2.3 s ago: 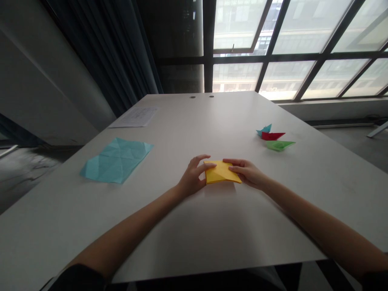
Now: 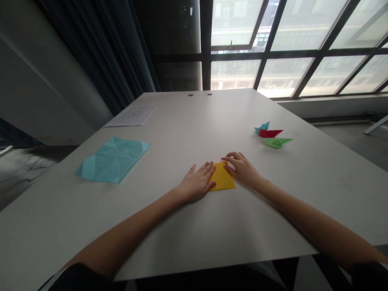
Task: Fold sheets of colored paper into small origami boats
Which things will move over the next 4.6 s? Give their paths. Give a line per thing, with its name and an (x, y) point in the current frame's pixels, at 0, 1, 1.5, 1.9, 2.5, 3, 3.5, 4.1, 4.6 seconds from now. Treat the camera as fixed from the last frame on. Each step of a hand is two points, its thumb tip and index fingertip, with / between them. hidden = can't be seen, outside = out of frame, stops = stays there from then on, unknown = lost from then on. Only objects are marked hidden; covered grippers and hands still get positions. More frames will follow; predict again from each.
yellow paper sheet: (221, 177) (219, 178) (216, 174) (211, 168) (222, 154) (215, 165) (216, 159) (219, 168) (214, 165)
left hand: (216, 182)/(217, 167) (215, 194)/(217, 167) (213, 195)/(210, 161) (210, 182)/(199, 150) (212, 173)/(207, 154) (213, 173)/(218, 165) (206, 159)/(215, 154) (194, 159)/(195, 150) (189, 162)/(191, 156)
right hand: (225, 165)/(221, 160) (232, 189)/(230, 176) (230, 180)/(226, 168) (224, 170)/(225, 167) (234, 156)/(236, 152) (230, 157)/(233, 151) (230, 160)/(222, 163) (236, 155)/(235, 159) (237, 167)/(232, 155)

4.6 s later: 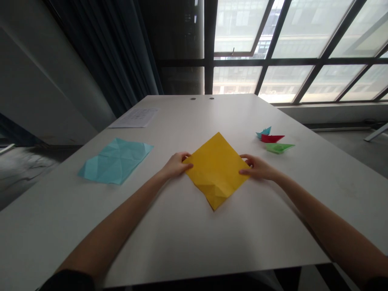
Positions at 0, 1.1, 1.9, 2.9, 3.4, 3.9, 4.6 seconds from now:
yellow paper sheet: (217, 169) (221, 176) (218, 176) (216, 174) (219, 184) (222, 181) (222, 180)
left hand: (193, 165)/(195, 160) (192, 167)/(196, 168) (208, 191)/(214, 180) (215, 193)/(212, 186) (220, 173)/(221, 175) (215, 168)/(218, 166) (214, 168)/(215, 158)
right hand: (240, 172)/(235, 160) (248, 165)/(239, 162) (225, 199)/(218, 190) (226, 187)/(221, 186) (231, 168)/(227, 165) (223, 155)/(220, 151) (225, 154)/(220, 148)

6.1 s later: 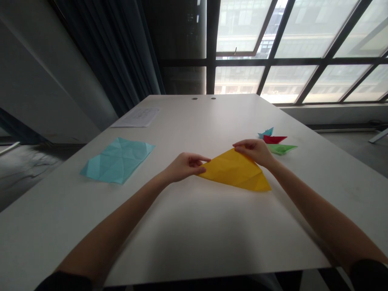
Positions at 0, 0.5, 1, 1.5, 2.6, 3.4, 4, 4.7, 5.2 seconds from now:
yellow paper sheet: (235, 171) (237, 166) (238, 162) (236, 159) (237, 162) (228, 179) stops
left hand: (208, 171)/(212, 162) (205, 166)/(207, 157) (201, 156)/(198, 150) (199, 151)/(195, 144) (197, 154)/(197, 150) (197, 163)/(196, 164) (204, 167)/(197, 166) (195, 162)/(198, 164) (202, 168)/(195, 169)
right hand: (235, 149)/(232, 147) (240, 144)/(237, 143) (241, 142)/(239, 140) (244, 139)/(241, 137) (242, 143)/(239, 141) (228, 161)/(224, 162) (230, 161)/(226, 160) (231, 161)/(227, 164) (230, 162)/(227, 164)

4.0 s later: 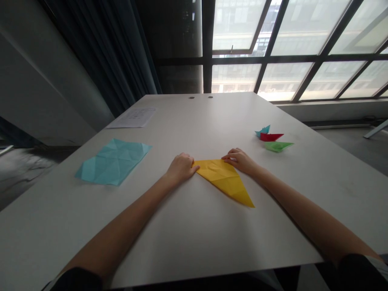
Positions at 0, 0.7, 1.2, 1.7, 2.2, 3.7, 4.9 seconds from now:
yellow paper sheet: (224, 177) (224, 177) (224, 177) (223, 178) (222, 177) (220, 175) (207, 164)
left hand: (200, 167)/(192, 166) (190, 162)/(194, 164) (197, 168)/(190, 169) (205, 172)/(200, 174) (213, 179)/(218, 177) (243, 207)/(231, 182) (208, 172)/(208, 163)

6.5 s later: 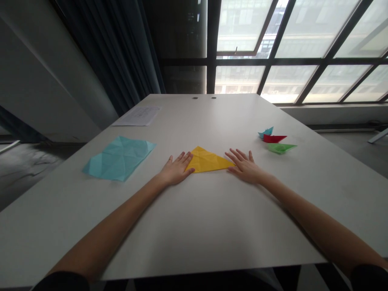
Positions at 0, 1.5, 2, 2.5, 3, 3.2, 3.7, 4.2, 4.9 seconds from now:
yellow paper sheet: (204, 162) (210, 161) (209, 159) (212, 156) (215, 169) (214, 166) (207, 168) (215, 165) (220, 166)
right hand: (228, 168)/(225, 154) (228, 185)/(229, 164) (232, 167)/(236, 158) (238, 163)/(238, 161) (242, 164)/(236, 163) (239, 161)/(235, 159) (233, 170)/(231, 162) (238, 163)/(237, 155) (241, 164)/(243, 163)

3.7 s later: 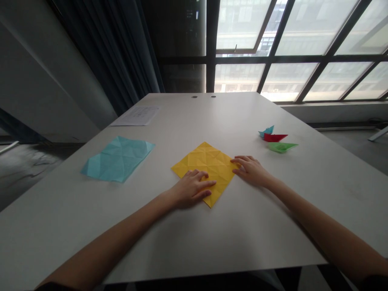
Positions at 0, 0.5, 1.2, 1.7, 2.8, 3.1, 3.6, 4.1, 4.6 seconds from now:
yellow paper sheet: (207, 168) (215, 165) (220, 167) (222, 165) (219, 176) (218, 175) (223, 168) (224, 163) (225, 167)
left hand: (211, 192)/(216, 183) (197, 162)/(191, 153) (196, 165)/(194, 158) (194, 163)/(197, 162) (208, 191)/(214, 175) (215, 193)/(214, 187) (220, 176)/(222, 173) (208, 156)/(209, 154) (209, 157)/(213, 149)
right hand: (234, 170)/(231, 162) (239, 163)/(237, 155) (242, 164)/(244, 163) (246, 163)/(244, 161) (231, 188)/(222, 183) (229, 198)/(220, 184) (232, 172)/(228, 170) (230, 144)/(227, 134) (229, 145)/(225, 140)

